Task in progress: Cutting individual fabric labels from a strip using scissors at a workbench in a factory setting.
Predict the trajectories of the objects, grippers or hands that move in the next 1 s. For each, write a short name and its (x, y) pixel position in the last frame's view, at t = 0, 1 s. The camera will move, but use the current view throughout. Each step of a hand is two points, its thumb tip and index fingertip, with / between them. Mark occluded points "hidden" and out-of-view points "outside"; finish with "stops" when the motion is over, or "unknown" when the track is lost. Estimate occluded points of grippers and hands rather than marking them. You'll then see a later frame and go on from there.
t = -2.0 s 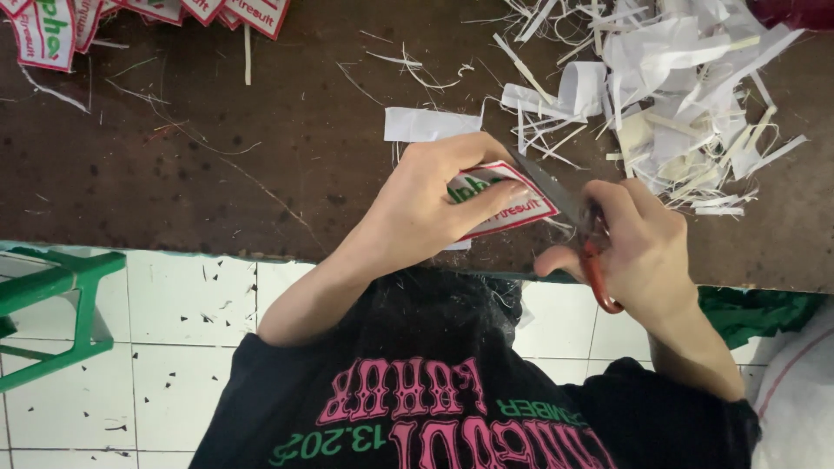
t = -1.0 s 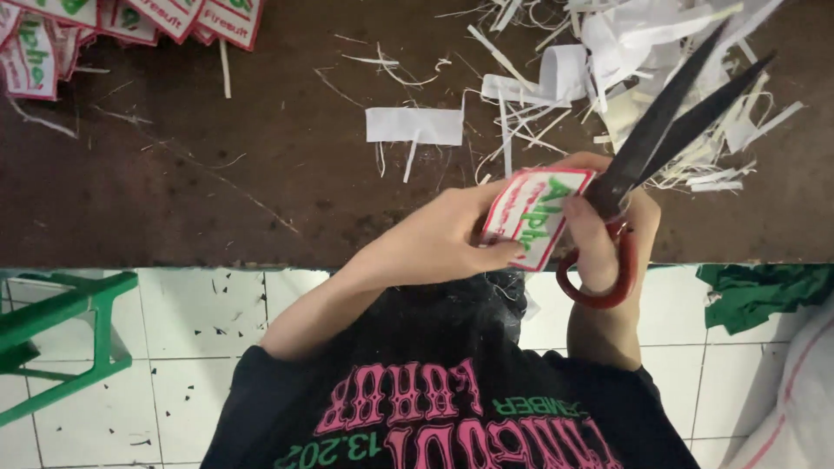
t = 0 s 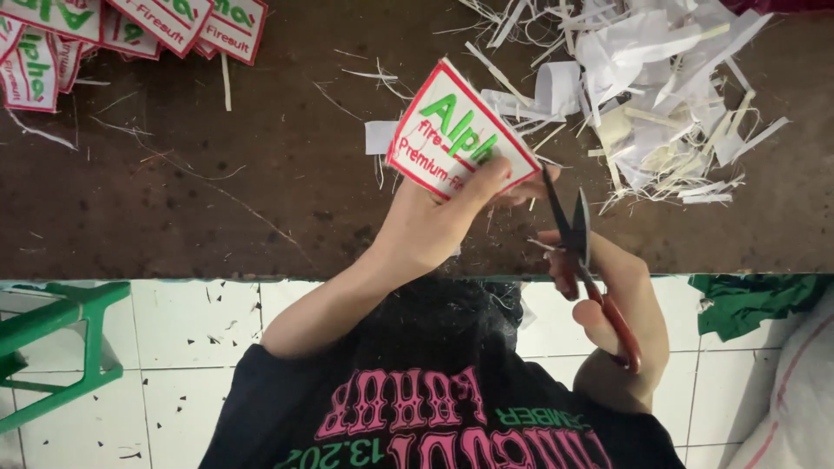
red-handled scissors: (577, 263) (543, 244)
left hand: (518, 179)/(527, 156) (525, 188)/(537, 171)
right hand: (586, 320)/(543, 248) (483, 266)/(514, 206)

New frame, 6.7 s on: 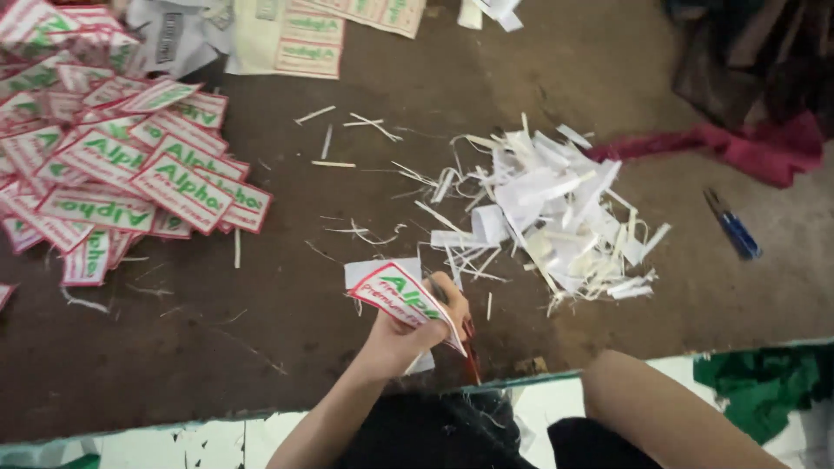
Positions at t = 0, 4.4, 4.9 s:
single Alpha fabric label: (408, 302) (432, 298) (442, 294)
left hand: (457, 330)/(461, 336) (473, 322)/(481, 292) (480, 319)/(486, 314)

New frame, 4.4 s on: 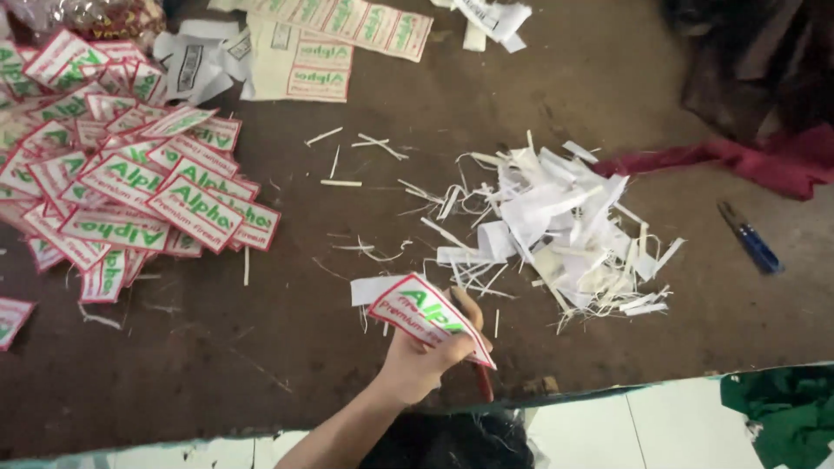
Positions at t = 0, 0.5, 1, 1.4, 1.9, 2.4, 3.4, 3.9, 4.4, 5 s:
red-handled scissors: (478, 354) (467, 360) (485, 369) (499, 386) (508, 374) (507, 371) (501, 367) (504, 363) (505, 362) (502, 356)
single Alpha fabric label: (430, 317) (438, 312) (431, 311) (426, 298) (430, 287) (429, 286) (423, 279) (426, 274) stops
left hand: (471, 341)/(478, 311) (476, 338)/(482, 333) (468, 328)/(476, 309) (456, 308)/(464, 326) (464, 309)/(462, 320) (462, 304)/(456, 311) (454, 304)/(450, 308) (460, 300)/(454, 303) (464, 300)/(450, 309) (467, 297)/(451, 313)

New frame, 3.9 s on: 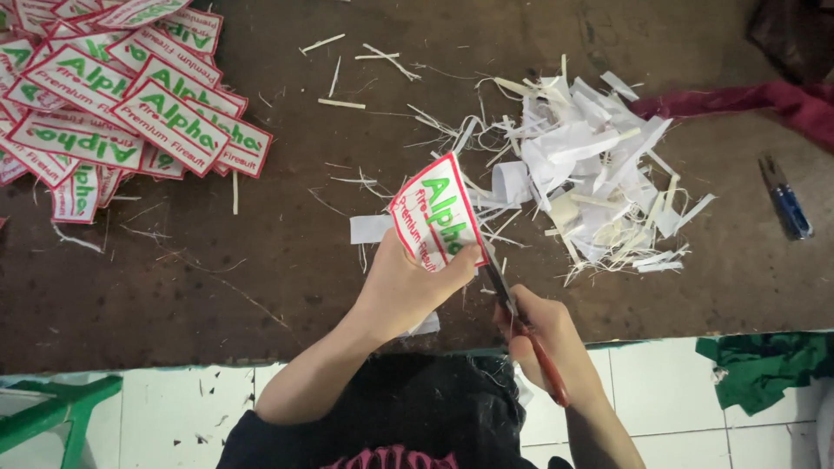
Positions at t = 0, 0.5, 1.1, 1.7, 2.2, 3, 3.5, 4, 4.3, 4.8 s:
single Alpha fabric label: (439, 218) (442, 215) (447, 216) (453, 223) (448, 221) (455, 237) (453, 238) (465, 247) stops
left hand: (475, 248)/(469, 251) (480, 249)/(465, 258) (485, 247)/(467, 264) (488, 249)/(460, 265) (477, 244)/(470, 245) (471, 248)/(467, 250) (474, 244)/(469, 242) (488, 257)/(481, 247) (486, 259)/(480, 251) (470, 225)/(472, 234)
right hand: (518, 339)/(505, 332) (512, 322)/(510, 337) (513, 327)/(511, 333) (524, 334)/(508, 324) (515, 339)/(493, 321) (512, 337)/(490, 318) (517, 341)/(483, 316) (517, 349)/(478, 315) (505, 333)/(482, 318) (512, 335)/(476, 307)

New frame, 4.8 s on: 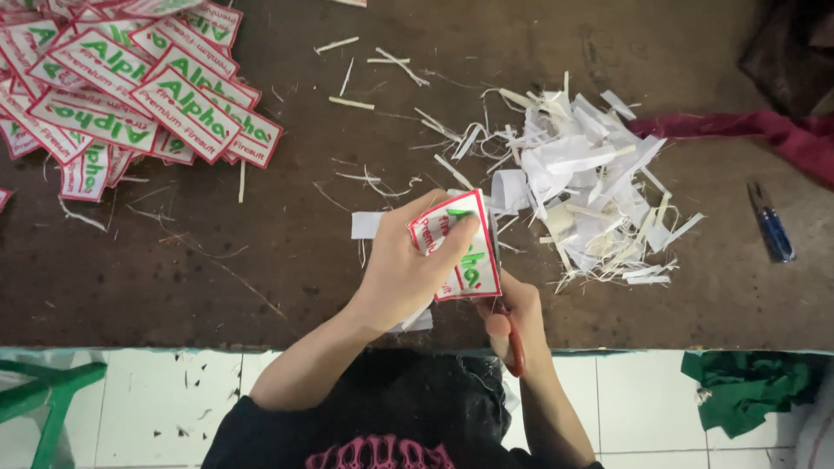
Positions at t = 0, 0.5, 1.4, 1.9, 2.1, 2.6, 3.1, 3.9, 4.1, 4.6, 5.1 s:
red-handled scissors: (502, 300) (505, 300) (505, 293) (505, 294) (508, 290) (508, 310) (575, 301) (582, 295) (580, 296) (583, 292) (585, 306)
single Alpha fabric label: (459, 245) (466, 262) (467, 270) (468, 277) (471, 273) (468, 272) (222, 90) (177, 63) stops
left hand: (469, 222)/(470, 232) (481, 240)/(478, 249) (484, 247)/(484, 254) (487, 257)/(485, 268) (487, 255)/(484, 263) (482, 251)/(480, 255) (225, 63)/(196, 39) (410, 24)/outside outside (423, 2)/outside outside
right hand: (504, 329)/(470, 305) (500, 324)/(471, 301) (523, 338)/(460, 300) (471, 307)/(474, 312) (473, 310)/(483, 321) (511, 344)/(470, 313) (625, 323)/(534, 343) (619, 311)/(541, 343) (612, 312)/(534, 330) (613, 307)/(537, 319) (639, 334)/(533, 334)

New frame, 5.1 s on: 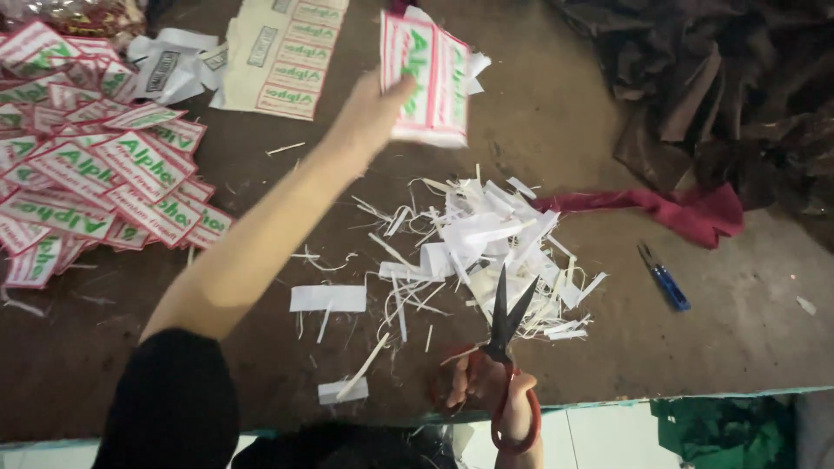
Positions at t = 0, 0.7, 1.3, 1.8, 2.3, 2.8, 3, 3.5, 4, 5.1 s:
red-handled scissors: (496, 352) (437, 402) (417, 358) (423, 348) (433, 348) (425, 346) (423, 342) stops
strip of Alpha fabric labels: (427, 78) (349, 294) (341, 242) (351, 235) (375, 234) (369, 234) (371, 232) (381, 233) (372, 242) (377, 252)
left hand: (417, 78)/(425, 73) (379, 279)/(392, 251) (360, 268)/(383, 241) (365, 261)/(387, 235) (397, 277)/(401, 260) (392, 281)/(394, 270) (391, 278)/(393, 268) (396, 281)/(398, 276) (385, 275)/(384, 274) (391, 274)/(392, 270)
right hand: (539, 372)/(457, 385) (456, 441)/(418, 431) (430, 399)/(410, 393) (439, 387)/(416, 384) (456, 397)/(420, 382) (439, 391)/(410, 380) (426, 377)/(415, 382) (429, 378)/(410, 367) (430, 381)/(408, 371) (446, 383)/(397, 368)

